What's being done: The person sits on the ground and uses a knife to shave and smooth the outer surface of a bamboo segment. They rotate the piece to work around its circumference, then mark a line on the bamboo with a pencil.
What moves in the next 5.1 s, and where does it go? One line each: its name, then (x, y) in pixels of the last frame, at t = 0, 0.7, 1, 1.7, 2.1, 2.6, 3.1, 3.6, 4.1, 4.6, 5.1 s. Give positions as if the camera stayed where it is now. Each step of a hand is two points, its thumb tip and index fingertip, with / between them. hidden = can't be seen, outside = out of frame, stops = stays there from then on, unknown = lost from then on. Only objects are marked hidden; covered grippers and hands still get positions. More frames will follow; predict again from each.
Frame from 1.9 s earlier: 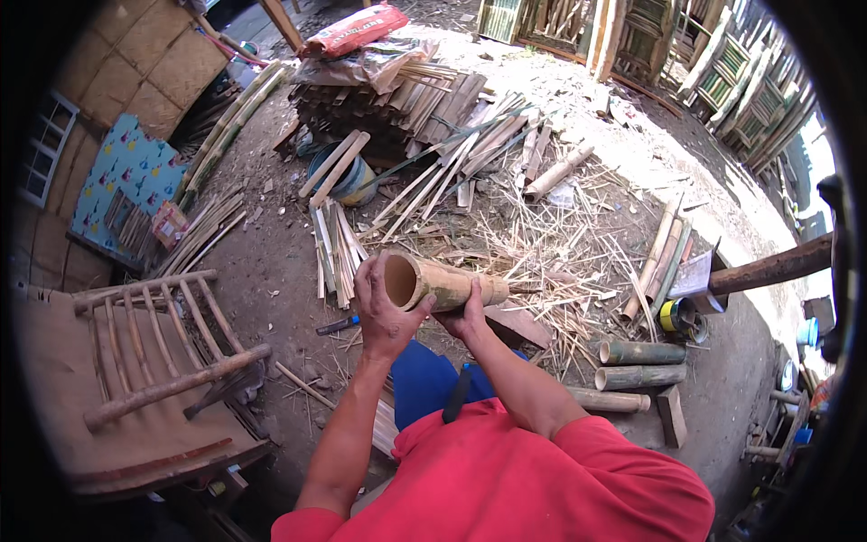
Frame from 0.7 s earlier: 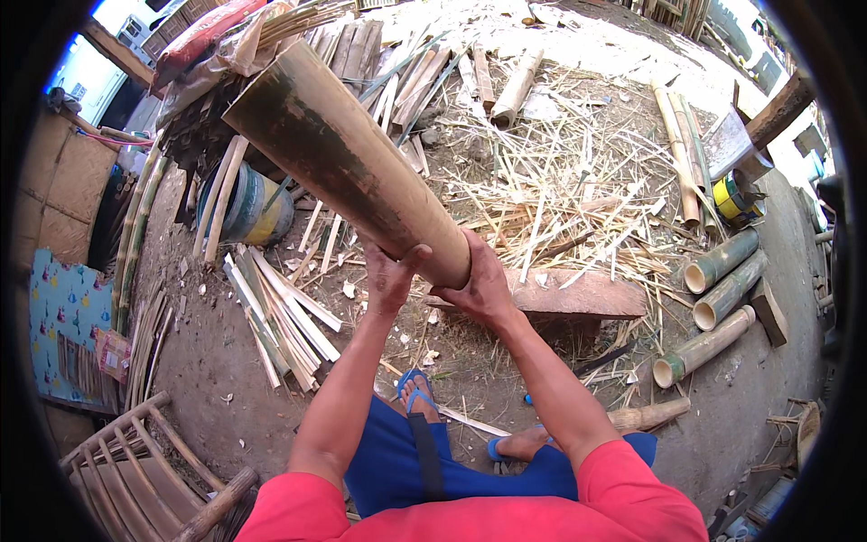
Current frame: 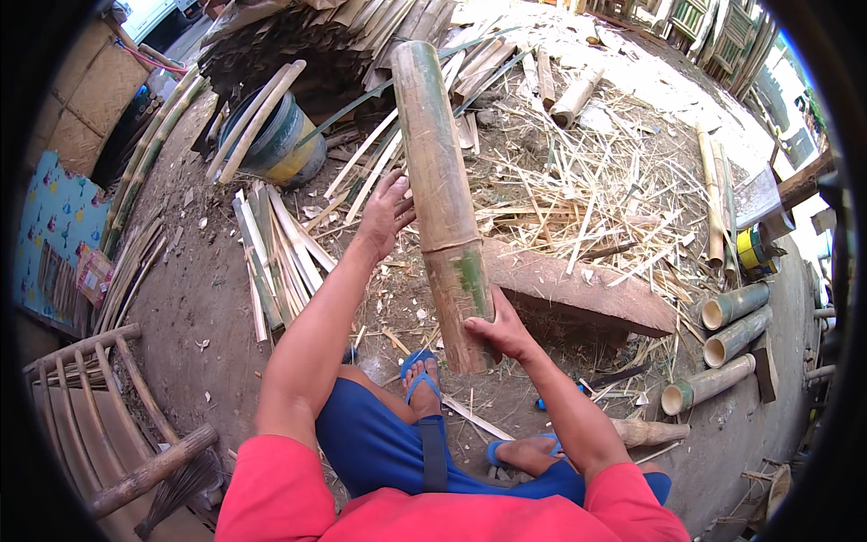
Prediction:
thick hollow bamboo segment: (443, 210) (462, 250) (471, 255) (480, 247) (422, 251) (403, 290) (408, 276) (400, 273) (390, 278) (371, 267) (378, 273)
long knife with blue handle: (348, 356) (308, 381) (317, 331) (557, 334) (529, 312) (426, 198) (398, 123) (426, 151) (450, 256) (469, 261) (374, 254)
left hand: (403, 178)/(400, 173) (348, 363)/(350, 350) (342, 324)/(335, 299) (509, 335)/(552, 322) (399, 284)/(414, 199) (396, 317)/(344, 222) (406, 305)/(347, 214) (395, 302)/(334, 215) (390, 308)/(329, 223) (354, 305)/(300, 221) (354, 318)/(312, 231)
right hand: (464, 321)/(476, 278) (515, 261)/(468, 258) (526, 274)/(487, 265) (548, 271)/(521, 258) (499, 292)/(504, 288) (476, 322)/(498, 287) (455, 299)/(477, 276) (454, 287)/(474, 265) (469, 292)/(484, 277) (482, 299)/(494, 284) (421, 328)/(433, 331)

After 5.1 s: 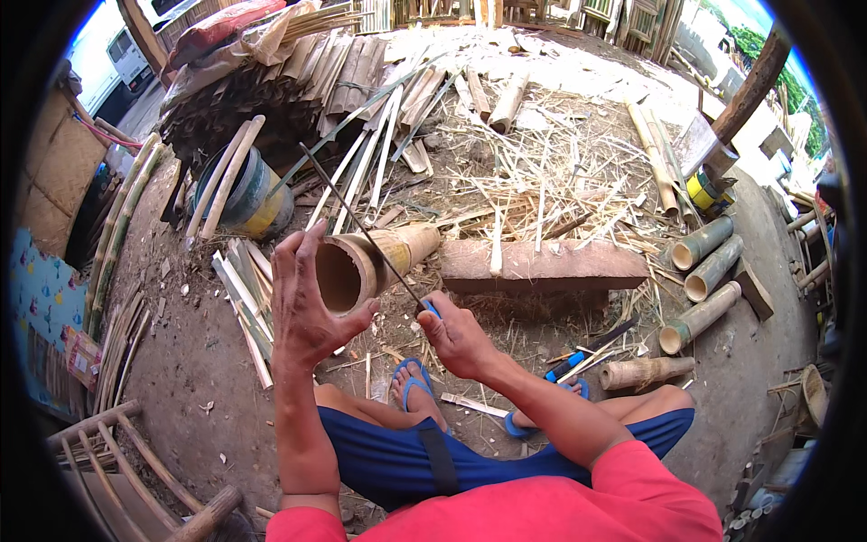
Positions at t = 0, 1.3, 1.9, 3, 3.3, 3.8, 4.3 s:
thick hollow bamboo segment: (382, 257) (369, 251) (360, 249) (374, 265) (379, 267) (374, 273) (371, 275)
long knife with blue handle: (375, 244) (403, 243) (375, 237) (429, 258) (426, 260) (419, 259) (338, 270)
left hand: (367, 306)/(324, 229) (354, 285)/(309, 231) (341, 269)/(294, 230) (352, 287)/(313, 229) (357, 298)/(322, 239) (349, 300)/(310, 256) (330, 297)/(292, 265)
right hand: (424, 311)/(434, 318) (419, 292)/(425, 307) (404, 293)/(412, 304) (450, 313)/(461, 315) (436, 298)/(448, 312) (431, 292)/(444, 302) (399, 336)/(412, 329)

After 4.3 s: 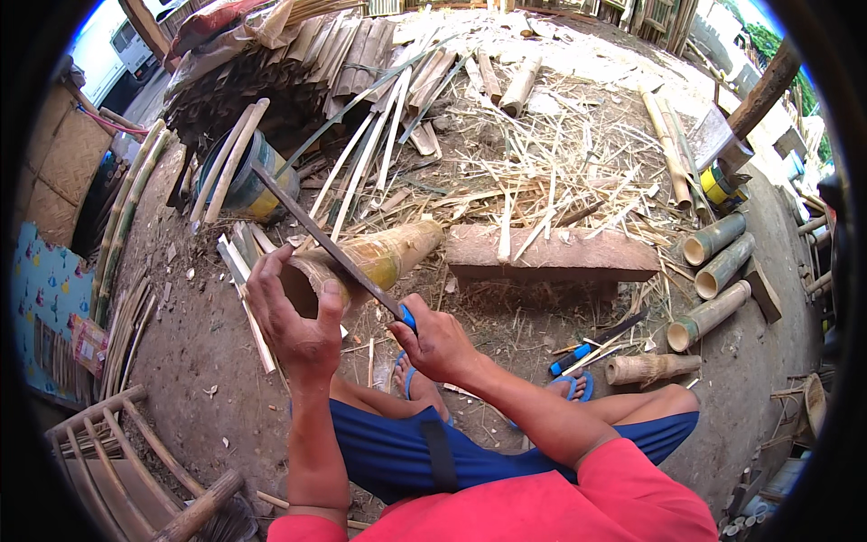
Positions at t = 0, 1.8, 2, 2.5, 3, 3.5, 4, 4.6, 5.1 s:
thick hollow bamboo segment: (368, 263) (347, 263) (368, 258) (383, 273) (374, 285) (376, 278) (381, 273) (367, 275) (363, 272)
long knife with blue handle: (339, 255) (455, 287) (450, 284) (338, 264) (420, 256) (414, 260) (344, 261) (406, 258) (374, 254)
left hand: (325, 285)/(286, 252) (284, 264)/(249, 235) (337, 294)/(293, 221) (350, 315)/(311, 270) (344, 336)/(309, 290) (351, 322)/(316, 285) (345, 317)/(309, 284) (333, 298)/(298, 274) (329, 291)/(299, 273)
right hand: (400, 324)/(414, 316) (448, 319)/(456, 327) (456, 331)/(469, 324) (419, 333)/(427, 310) (436, 313)/(446, 297) (443, 319)/(454, 306) (416, 330)/(421, 309) (427, 321)/(437, 308) (413, 317)/(420, 301)

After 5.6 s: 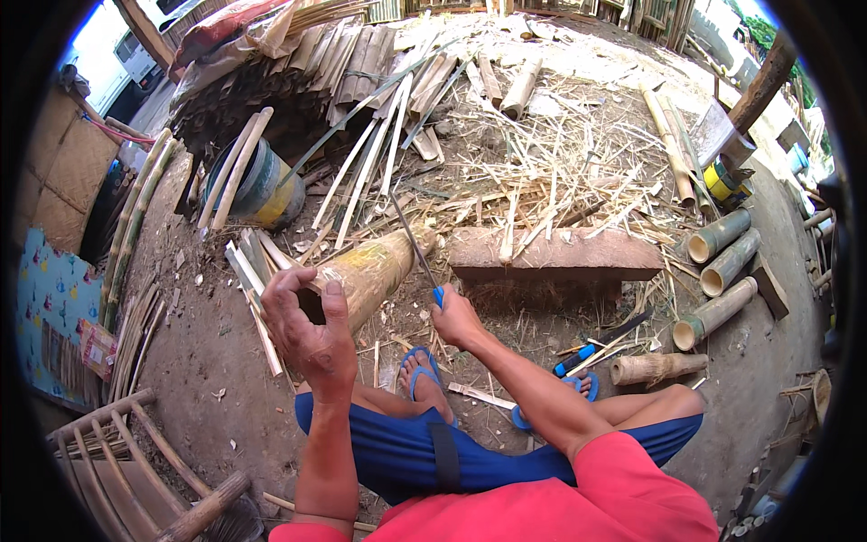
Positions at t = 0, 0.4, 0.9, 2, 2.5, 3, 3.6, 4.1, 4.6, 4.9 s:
thick hollow bamboo segment: (367, 271) (363, 266) (369, 273) (374, 281) (363, 281) (367, 280) (348, 274) (364, 278) stops
long knife with blue handle: (419, 252) (424, 262) (457, 273) (338, 275) (414, 257) (377, 266) (448, 276) (400, 259) (385, 252) (416, 256)
left hand: (333, 285)/(312, 276) (319, 280)/(288, 256) (324, 292)/(278, 245) (337, 323)/(297, 284) (326, 307)/(293, 280) (320, 304)/(302, 290) (287, 283)/(271, 262) (339, 306)/(305, 272) (333, 313)/(300, 278) (336, 311)/(304, 279)
right hand: (423, 307)/(433, 293) (443, 315)/(454, 308) (470, 324)/(481, 317) (417, 341)/(426, 324) (428, 322)/(439, 309) (414, 334)/(422, 318) (457, 323)/(469, 318) (417, 330)/(425, 316) (427, 321)/(434, 310) (431, 312)/(442, 303)

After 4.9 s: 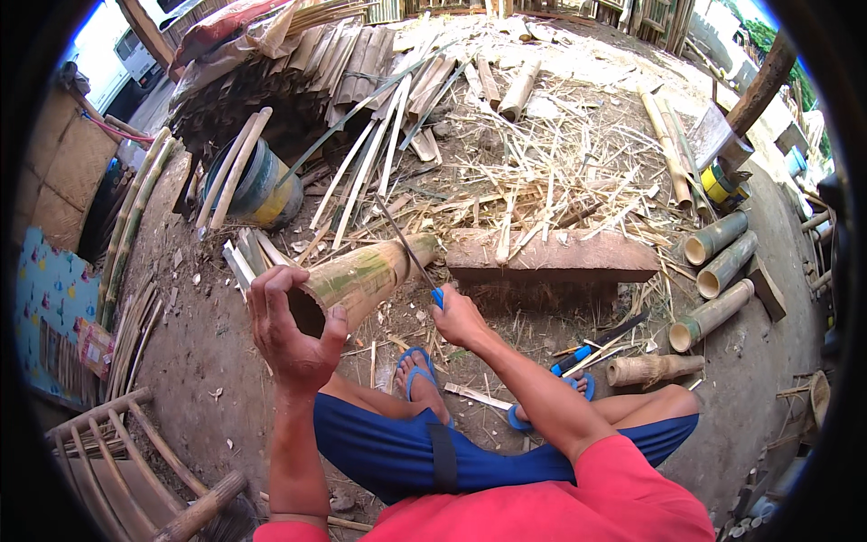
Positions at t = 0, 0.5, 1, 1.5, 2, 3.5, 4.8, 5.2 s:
thick hollow bamboo segment: (362, 276) (361, 273) (348, 263) (353, 262) (352, 249) (410, 219) (433, 218) (449, 220)
long knife with blue handle: (413, 256) (347, 251) (378, 251) (365, 248) (424, 270) (406, 169) (444, 154) (462, 165)
left hand: (333, 309)/(302, 278) (326, 294)/(299, 271) (303, 266)/(285, 254) (310, 255)/(291, 245) (300, 220)/(280, 211) (428, 252)/(389, 171) (462, 246)/(389, 177) (479, 245)/(393, 182)
right hand: (428, 312)/(439, 303) (398, 324)/(405, 309) (394, 322)/(404, 310) (399, 320)/(407, 305) (424, 325)/(436, 315) (455, 283)/(454, 236) (477, 273)/(484, 255) (489, 283)/(497, 267)

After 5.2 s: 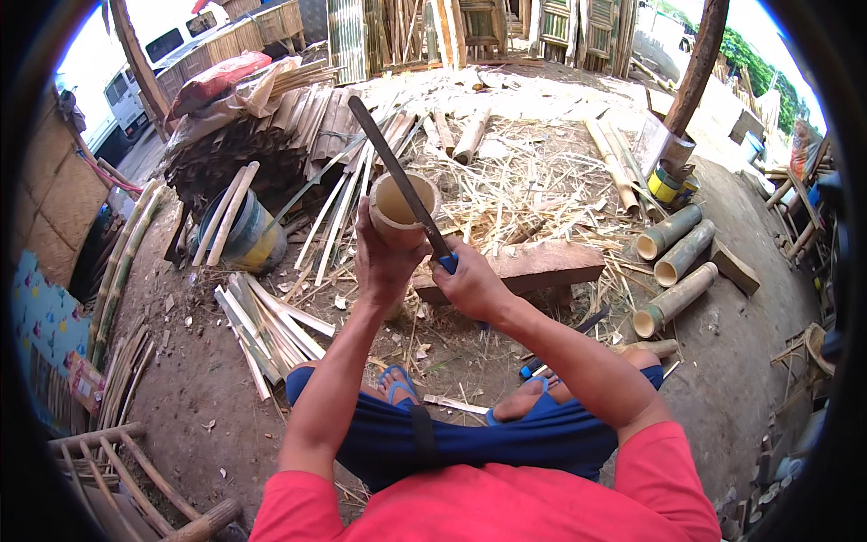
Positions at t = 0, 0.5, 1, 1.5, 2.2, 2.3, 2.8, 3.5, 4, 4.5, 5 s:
thick hollow bamboo segment: (401, 228) (389, 233) (385, 244) (388, 254) (393, 252) (393, 252) (394, 252) (403, 253) (418, 244) (413, 244) (405, 245)
long knife with blue handle: (405, 186) (394, 203) (420, 198) (393, 198) (391, 200) (392, 201) (392, 194) (406, 189) (435, 184) (420, 185) (411, 184)
left hand: (427, 247)/(359, 201) (410, 255)/(354, 206) (405, 265)/(354, 213) (395, 281)/(367, 212) (409, 282)/(361, 220) (409, 281)/(362, 221) (410, 283)/(361, 223) (391, 284)/(376, 250) (406, 287)/(380, 245) (427, 279)/(382, 216) (421, 275)/(371, 219)
right hand: (433, 268)/(440, 258) (413, 285)/(418, 253) (439, 287)/(437, 251) (434, 299)/(434, 259) (420, 292)/(421, 257) (421, 294)/(422, 257) (421, 296)/(425, 255) (434, 283)/(440, 249) (450, 280)/(458, 245) (437, 283)/(446, 251) (429, 282)/(443, 267)

